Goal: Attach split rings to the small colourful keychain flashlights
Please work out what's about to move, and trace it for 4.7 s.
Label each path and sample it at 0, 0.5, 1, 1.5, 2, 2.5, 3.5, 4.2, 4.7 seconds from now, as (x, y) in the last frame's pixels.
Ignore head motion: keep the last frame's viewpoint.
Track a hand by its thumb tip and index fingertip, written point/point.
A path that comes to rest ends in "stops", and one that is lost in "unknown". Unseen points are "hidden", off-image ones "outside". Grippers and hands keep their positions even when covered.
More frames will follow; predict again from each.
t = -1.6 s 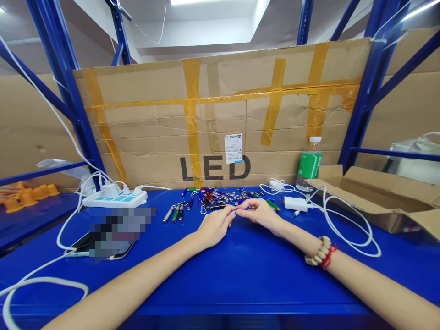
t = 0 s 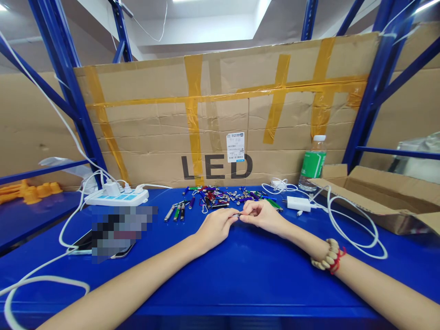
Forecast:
small keychain flashlight with split ring: (238, 214) (234, 211) (214, 199) (218, 202) stops
left hand: (237, 217)/(244, 218) (235, 215)/(240, 215) (219, 197)/(222, 200) (225, 200)/(227, 204) (227, 201)/(229, 204) stops
right hand: (238, 218)/(245, 220) (235, 210)/(242, 214) (240, 211)/(241, 212) (240, 201)/(234, 195) (240, 202)/(235, 203) (239, 205)/(235, 201) (239, 206)/(237, 199) (239, 206)/(236, 208) (239, 206)/(239, 205)

